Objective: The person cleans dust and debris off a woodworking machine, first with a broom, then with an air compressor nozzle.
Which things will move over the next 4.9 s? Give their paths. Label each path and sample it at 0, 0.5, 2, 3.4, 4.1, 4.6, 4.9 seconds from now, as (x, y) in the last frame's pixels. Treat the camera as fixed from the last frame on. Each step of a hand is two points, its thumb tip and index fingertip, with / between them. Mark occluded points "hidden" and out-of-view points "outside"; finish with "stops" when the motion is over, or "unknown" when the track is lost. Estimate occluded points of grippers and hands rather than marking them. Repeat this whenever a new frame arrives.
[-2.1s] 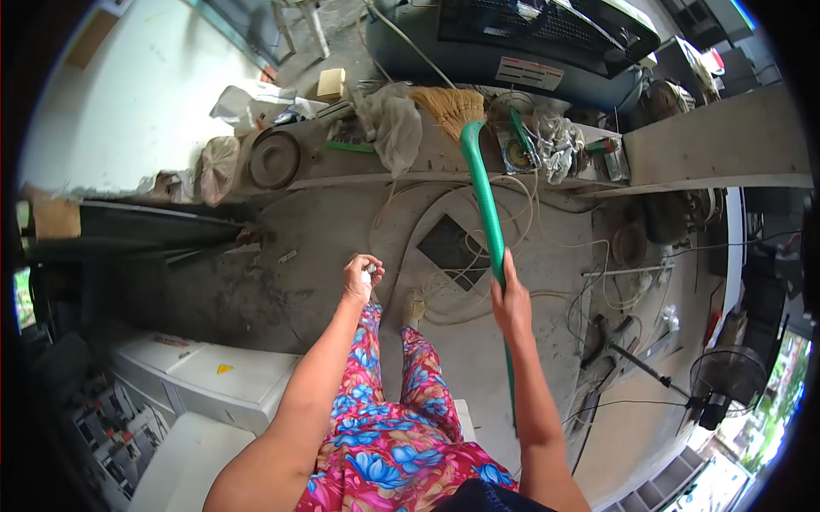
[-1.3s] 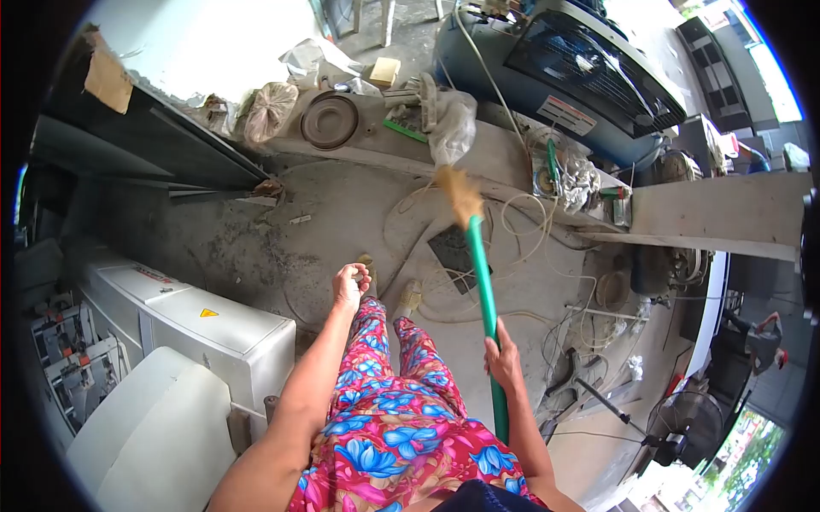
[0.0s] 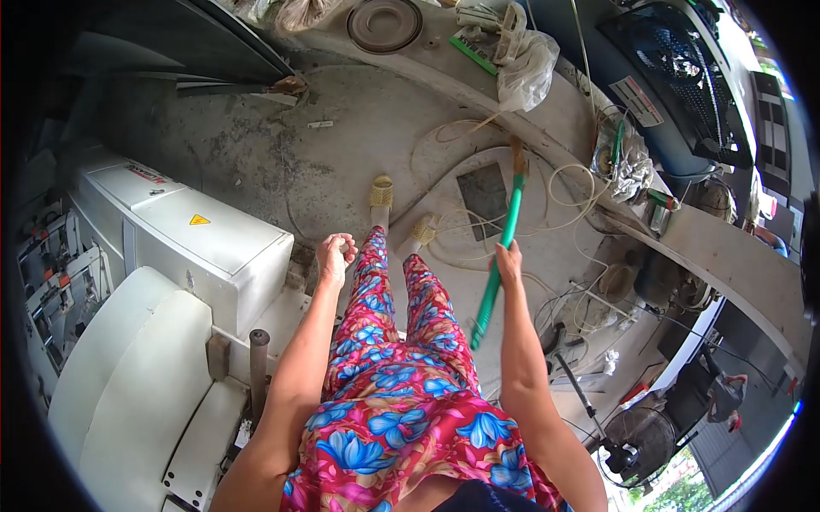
green-handled straw broom: (507, 237) (510, 235) (488, 279) (496, 274) (487, 259) (484, 262) (483, 268)
small white scrap: (343, 248) hidden (363, 243) hidden hidden hidden hidden
left hand: (342, 239)/(347, 237) (344, 232)/(349, 228) (368, 230)/(373, 228) (408, 102)/(413, 99) (440, 71)/(441, 68) (450, 53)/(453, 54) (439, 55)/(442, 55)
right hand: (497, 244)/(500, 243) (501, 246)/(507, 240) (487, 298)/(488, 285) (489, 345)/(497, 322) (477, 350)/(487, 331) (467, 357)/(477, 339) (464, 356)/(478, 338)

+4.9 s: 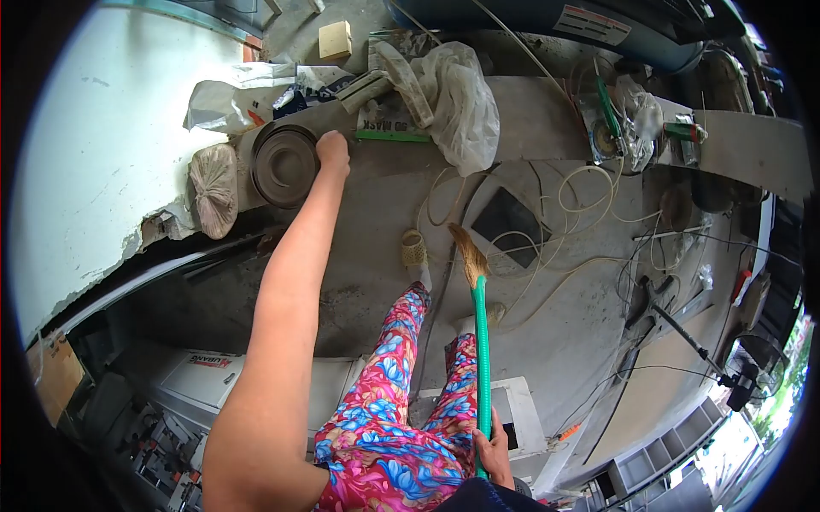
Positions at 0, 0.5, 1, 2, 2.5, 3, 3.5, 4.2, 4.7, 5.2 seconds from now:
green-handled straw broom: (482, 335) (502, 347) (510, 334) (526, 323) (532, 335) (542, 373) (539, 377) (520, 357) (521, 353) (530, 318)
black rectangular panel with white underside: (510, 227) (510, 227) (518, 228) (530, 227) (526, 240) (540, 281) (522, 297) (258, 182) (277, 164) (290, 161)
left hand: (343, 136)/(347, 133) (469, 240)/(473, 239) (476, 223)/(473, 222) (503, 232)/(493, 231) (496, 253)/(504, 247) (493, 300)/(508, 295) (454, 323)/(462, 307) (256, 246)/(263, 239) (274, 224)/(282, 215) (309, 217)/(319, 227)
right hand: (475, 430)/(493, 405) (479, 425)/(491, 402) (487, 421)/(492, 409) (502, 404)/(504, 392) (504, 403)/(507, 388) (511, 430)/(520, 413) (518, 435)/(528, 417) (523, 434)/(534, 412) (508, 441)/(525, 417) (518, 349)/(525, 330)

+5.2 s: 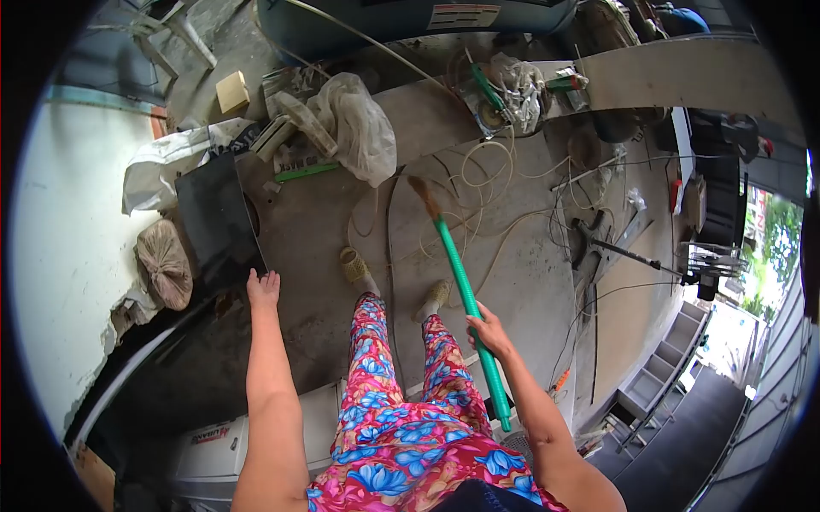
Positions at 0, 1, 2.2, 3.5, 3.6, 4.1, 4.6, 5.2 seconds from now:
green-handled straw broom: (466, 292) (451, 188) (407, 150) (413, 202) stops
green air blow gun with hose: (487, 87) (487, 87) (541, 102) outside outside (390, 443) (422, 324) outside
left hand: (251, 269)/(262, 274) (448, 195)/(441, 172) (426, 132)/(393, 123) outside outside (445, 501)/(440, 499) (461, 447)/(458, 443) (448, 479)/(443, 475)
right hand: (468, 320)/(468, 303) (452, 155)/(446, 182) (538, 115)/(553, 95) outside outside (410, 453)/(416, 436) (431, 338)/(443, 337) outside

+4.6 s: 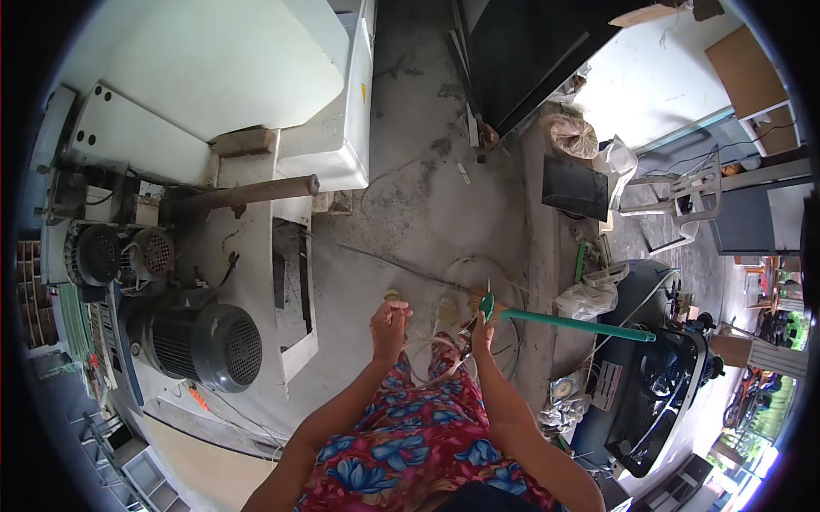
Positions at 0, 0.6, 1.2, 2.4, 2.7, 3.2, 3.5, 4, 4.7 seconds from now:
green air blow gun with hose: (487, 306) (648, 114) hidden hidden (228, 97) (313, 403) (359, 367) (318, 368) (444, 24)
left hand: (401, 308)/(406, 307) (439, 290)/(443, 286) (424, 286)/(429, 281) (338, 300)/(341, 288) (334, 314)/(336, 300) (341, 357)/(336, 346) (337, 385)/(327, 379) (349, 378)/(342, 372) (369, 364)/(373, 356)
right hand: (483, 311)/(470, 320) (633, 122)/(614, 129) (715, 11)/(678, 4) outside (308, 101)/(348, 107) (344, 350)/(352, 331) (380, 338)/(385, 324) (359, 342)/(364, 326) (431, 46)/(438, 68)

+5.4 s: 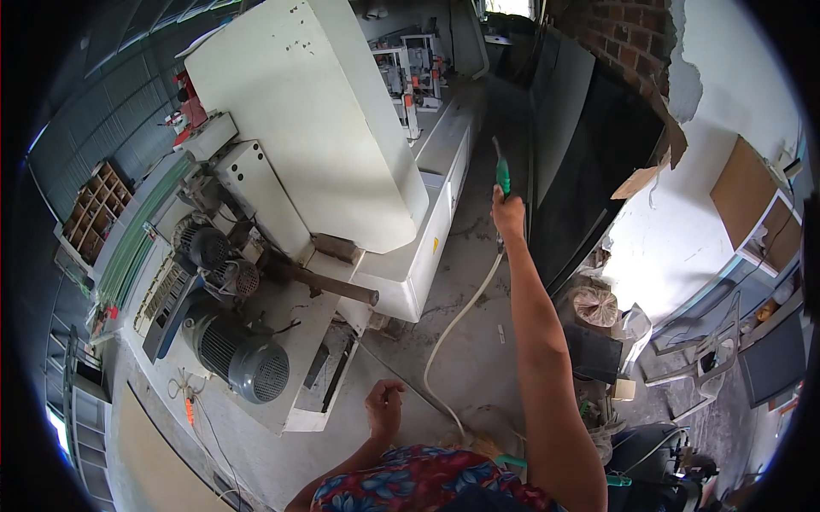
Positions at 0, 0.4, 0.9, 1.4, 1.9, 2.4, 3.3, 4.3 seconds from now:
green air blow gun with hose: (504, 177) (512, 127) (478, 70) (504, 131) (458, 313) (392, 360) (311, 371) (225, 237)
left hand: (392, 389)/(400, 387) (396, 383)/(404, 381) (404, 376)/(413, 376) (398, 385)/(407, 382) (406, 389)/(414, 388) (388, 397)/(393, 391) (304, 422)/(298, 417) (293, 409)/(291, 405)
right hand: (495, 186)/(496, 203) (505, 136)/(503, 154) (466, 86)/(465, 105) (502, 137)/(500, 157) (456, 324)/(457, 334) (396, 376)/(399, 373) (316, 381)/(328, 378) (225, 257)/(239, 260)

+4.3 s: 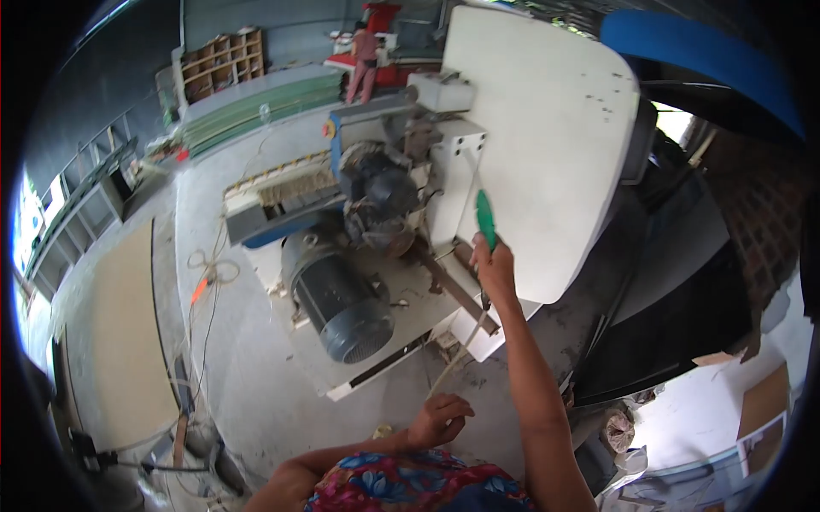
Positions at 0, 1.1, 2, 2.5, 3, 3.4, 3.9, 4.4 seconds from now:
green air blow gun with hose: (486, 219) hidden (602, 424) (564, 455) (528, 498) (557, 469) (585, 484) (585, 497)
left hand: (460, 416)/(470, 413) (549, 366)/(562, 363) (537, 422)/(545, 423) (541, 439)/(544, 439) (538, 445)/(543, 446) (535, 449)/(539, 451) (542, 454)/(546, 456) (547, 466)/(551, 468)

